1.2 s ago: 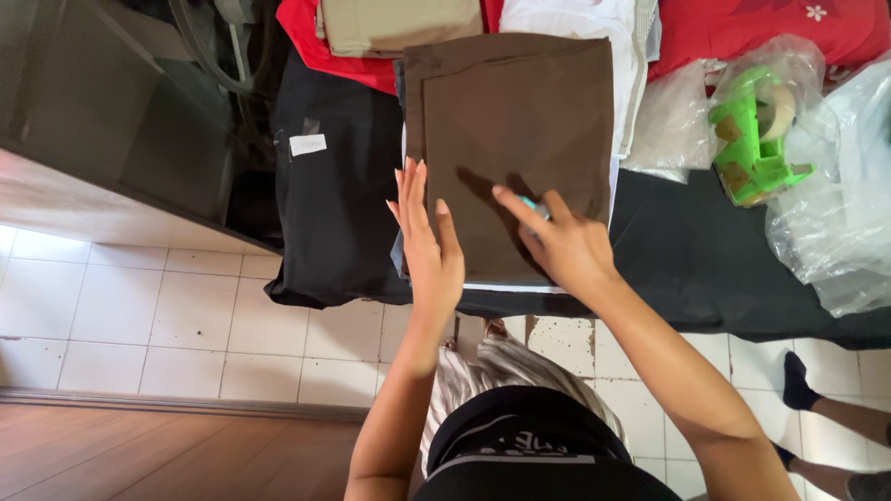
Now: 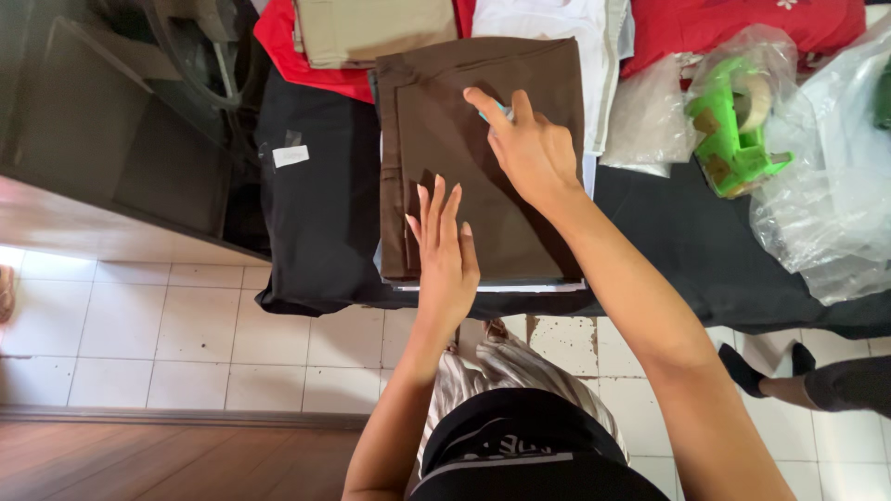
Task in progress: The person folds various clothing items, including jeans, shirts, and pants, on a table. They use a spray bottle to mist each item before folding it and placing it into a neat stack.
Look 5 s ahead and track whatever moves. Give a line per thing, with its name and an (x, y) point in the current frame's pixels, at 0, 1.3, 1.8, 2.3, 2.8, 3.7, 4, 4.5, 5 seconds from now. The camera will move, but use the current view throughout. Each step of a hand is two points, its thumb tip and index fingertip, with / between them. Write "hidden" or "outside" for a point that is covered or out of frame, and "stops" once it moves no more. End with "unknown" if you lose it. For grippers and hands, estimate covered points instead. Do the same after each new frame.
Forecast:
small spray bottle with teal cap: (501, 114) (626, 258) (603, 279) (592, 265) (599, 252) (589, 251) (599, 272) (597, 299) (597, 287)
folded brown pants: (480, 164) (480, 164) (473, 163) (460, 165) (455, 165) (462, 167) (462, 169) (475, 167) (471, 166)
folded dark gray garment: hidden hidden (597, 247) (597, 247) (597, 247) (597, 247) (597, 247) (597, 247) (584, 227)
left hand: (464, 229)/(458, 189) (575, 278)/(589, 228) (553, 254)/(571, 223) (497, 232)/(507, 198) (498, 237)/(512, 203) (493, 232)/(511, 199) (507, 234)/(525, 205) (538, 254)/(557, 227) (563, 290)/(562, 227)
right hand: (495, 133)/(474, 87) (672, 211)/(622, 243) (627, 230)/(592, 262) (600, 228)/(576, 257) (591, 221)/(575, 252) (574, 228)/(575, 241) (583, 247)/(580, 268) (575, 266)/(578, 270) (576, 267)/(575, 262)

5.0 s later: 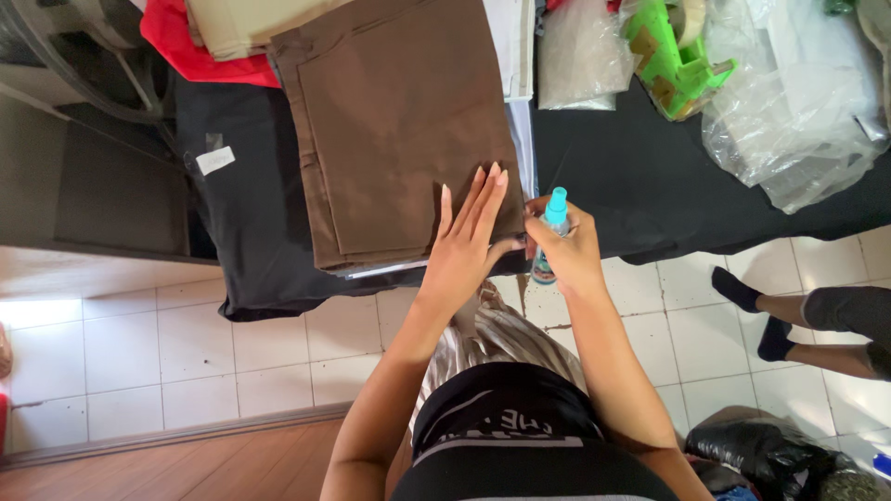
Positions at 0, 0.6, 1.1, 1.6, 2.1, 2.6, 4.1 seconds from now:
small spray bottle with teal cap: (551, 235) (524, 234) (547, 232) (539, 198) (557, 184) (578, 134) (596, 138)
folded brown pants: (397, 129) (374, 120) (389, 121) (412, 135) stops
folded dark gray garment: (471, 168) (448, 144) (488, 142) hidden hidden hidden hidden
left hand: (513, 244)/(500, 178) (413, 171)/(408, 125) (459, 200)/(467, 147) (487, 183)/(469, 135) (488, 187)/(467, 138) (511, 103)/(477, 48) (533, 97)/(495, 39)
right hand: (527, 219)/(526, 213) (536, 180)/(514, 212) (573, 179)/(539, 211) (511, 192)/(531, 152) (547, 150)/(542, 148) (553, 127)/(569, 110) (549, 15)/(545, 16)

